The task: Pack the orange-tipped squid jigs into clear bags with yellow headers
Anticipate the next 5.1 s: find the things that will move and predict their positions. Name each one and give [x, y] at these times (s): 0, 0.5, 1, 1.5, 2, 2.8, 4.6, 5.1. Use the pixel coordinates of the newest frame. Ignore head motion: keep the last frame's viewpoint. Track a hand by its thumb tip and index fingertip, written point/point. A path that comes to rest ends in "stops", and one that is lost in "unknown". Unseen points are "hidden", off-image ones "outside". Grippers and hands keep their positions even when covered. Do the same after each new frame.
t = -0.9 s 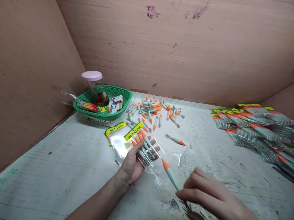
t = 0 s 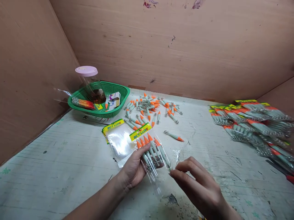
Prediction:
clear yellow-header bag of squid jigs: [149, 150] [155, 154] [162, 163] [162, 164] [162, 164] [164, 174] [231, 143] [231, 129]
orange-tipped squid jig: [163, 153] [165, 156] [170, 163] [169, 164] [170, 164] [172, 176] hidden hidden
left hand: [151, 145]/[156, 143] [160, 153]/[162, 152] [150, 170]/[146, 158] [159, 189]/[148, 171] [152, 188]/[150, 176] [152, 201]/[156, 208] unknown
right hand: [181, 175]/[172, 176] [178, 178]/[174, 176] [181, 187]/[179, 190] [159, 200]/[160, 206] unknown

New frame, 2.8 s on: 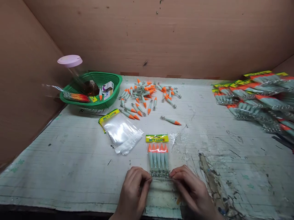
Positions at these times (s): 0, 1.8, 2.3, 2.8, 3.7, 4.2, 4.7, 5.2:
clear yellow-header bag of squid jigs: [158, 156] [230, 122] [235, 107] [226, 115] stops
clear bag with yellow header: [120, 131] [120, 131] [120, 131] [103, 116] [127, 128] [135, 129] [147, 132] [138, 131]
orange-tipped squid jig: [171, 120] [171, 120] [171, 120] [169, 120] [169, 125] [157, 143] [143, 135] [136, 130]
right hand: [177, 181]/[173, 184] [244, 124]/[233, 116] [230, 108]/[233, 104] [174, 125]/[172, 123] [170, 135]/[165, 132] [166, 162]/[152, 157] [159, 152]/[147, 147] [175, 114]/[169, 112]

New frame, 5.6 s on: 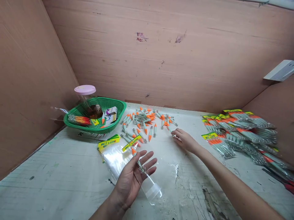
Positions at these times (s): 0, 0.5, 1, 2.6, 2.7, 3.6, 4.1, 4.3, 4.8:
orange-tipped squid jig: [170, 130] [176, 173] [152, 163] [140, 161] [140, 162] hidden hidden hidden [137, 161]
orange-tipped squid jig: hidden hidden hidden [151, 170] [149, 169] hidden hidden hidden [141, 156]
right hand: [171, 137]/[171, 137] [202, 193]/[190, 181] [166, 182]/[156, 176] [168, 194]/[154, 186] [166, 194]/[154, 186] unknown

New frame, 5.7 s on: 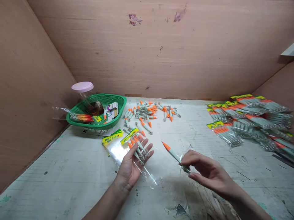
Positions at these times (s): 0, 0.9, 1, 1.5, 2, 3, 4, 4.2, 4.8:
clear bag with yellow header: [137, 150] [149, 155] [150, 155] [147, 157] [149, 157] [134, 146] [133, 146] [140, 151] [149, 156]
orange-tipped squid jig: [135, 153] [146, 163] [147, 163] [144, 166] [144, 163] [130, 153] [130, 152] [137, 158] [144, 164]
orange-tipped squid jig: [138, 151] [149, 160] [150, 160] [148, 163] [147, 160] [134, 150] [133, 150] [140, 154] [148, 161]
orange-tipped squid jig: [141, 147] [153, 156] [153, 157] [152, 160] [150, 157] [136, 146] [136, 146] [143, 150] [151, 158]
orange-tipped squid jig: [173, 154] [158, 155] [158, 155] [155, 156] [153, 153] [138, 142] [138, 142] [145, 146] [155, 155]
orange-tipped squid jig: hidden hidden hidden hidden [170, 118] [161, 152] [177, 153] [166, 176] [161, 158]
left hand: [140, 143]/[142, 139] [150, 151]/[154, 145] [150, 151]/[153, 144] [152, 152]/[155, 149] [147, 149]/[151, 146] [134, 143]/[136, 135] [134, 140]/[136, 134] [141, 144]/[143, 138] [150, 150]/[152, 142]
right hand: [191, 174]/[185, 167] [173, 169]/[171, 168] [171, 169]/[170, 167] [171, 172]/[163, 170] [168, 125]/[170, 126] [173, 159]/[166, 157] [190, 177]/[179, 168] [178, 195]/[166, 187] [176, 177]/[173, 176]

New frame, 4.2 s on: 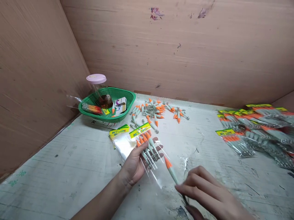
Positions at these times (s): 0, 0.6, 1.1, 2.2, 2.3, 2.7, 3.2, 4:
clear bag with yellow header: [147, 147] [156, 153] [165, 165] [165, 160] [165, 159] [167, 165] [166, 167] [170, 171]
orange-tipped squid jig: [143, 153] [150, 160] [161, 168] hidden hidden [165, 168] [163, 170] [167, 175]
orange-tipped squid jig: [147, 150] [154, 158] [165, 168] hidden hidden [168, 168] [168, 170] [172, 175]
orange-tipped squid jig: [150, 147] [158, 156] [168, 167] hidden hidden [172, 169] [171, 170] [175, 176]
orange-tipped squid jig: [152, 143] [162, 154] [172, 166] hidden hidden [176, 169] [175, 170] [179, 177]
orange-tipped squid jig: [174, 176] [169, 158] [176, 165] hidden hidden [180, 169] [179, 170] [183, 179]
left hand: [149, 141]/[150, 135] [158, 148]/[160, 141] [166, 158]/[158, 143] [161, 188]/[173, 166] [161, 186]/[173, 166] [164, 196]/[156, 172] [167, 194]/[154, 174] [164, 201]/[169, 210]
right hand: [185, 197]/[174, 187] [184, 178]/[181, 177] [186, 187]/[182, 191] [173, 185]/[167, 179] [171, 183]/[166, 177] [177, 202]/[170, 202] [171, 210]/[173, 217] [193, 210]/[185, 211]

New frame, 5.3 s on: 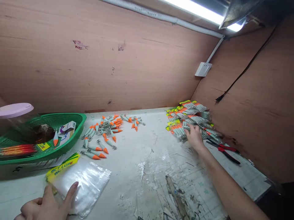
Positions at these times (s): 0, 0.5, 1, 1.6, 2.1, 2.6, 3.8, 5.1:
clear bag with yellow header: hidden hidden [47, 197] [103, 178] [113, 166] [78, 169] [97, 166] [76, 176]
orange-tipped squid jig: hidden hidden hidden hidden [113, 138] [117, 146] [92, 166] [66, 174]
right hand: [180, 129]/[181, 128] [156, 163]/[154, 155] [149, 182]/[150, 172] [118, 190]/[124, 191] [109, 146]/[112, 144] [122, 154]/[119, 149] [110, 181]/[95, 180] [128, 145]/[125, 149]

